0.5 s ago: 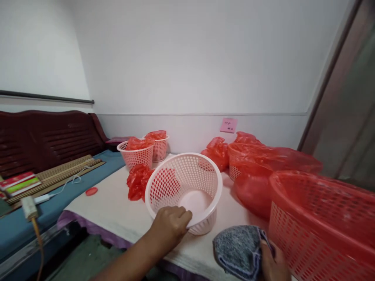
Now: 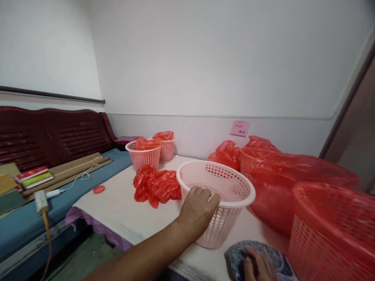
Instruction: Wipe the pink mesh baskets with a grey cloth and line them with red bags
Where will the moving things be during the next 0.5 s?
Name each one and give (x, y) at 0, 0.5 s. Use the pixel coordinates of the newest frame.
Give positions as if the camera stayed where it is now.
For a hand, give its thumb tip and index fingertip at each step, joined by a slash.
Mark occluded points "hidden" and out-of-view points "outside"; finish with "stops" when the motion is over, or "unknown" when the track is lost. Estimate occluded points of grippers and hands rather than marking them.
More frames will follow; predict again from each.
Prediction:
grey cloth: (254, 258) (249, 242)
left hand: (213, 203)/(216, 199) (213, 214)/(217, 202)

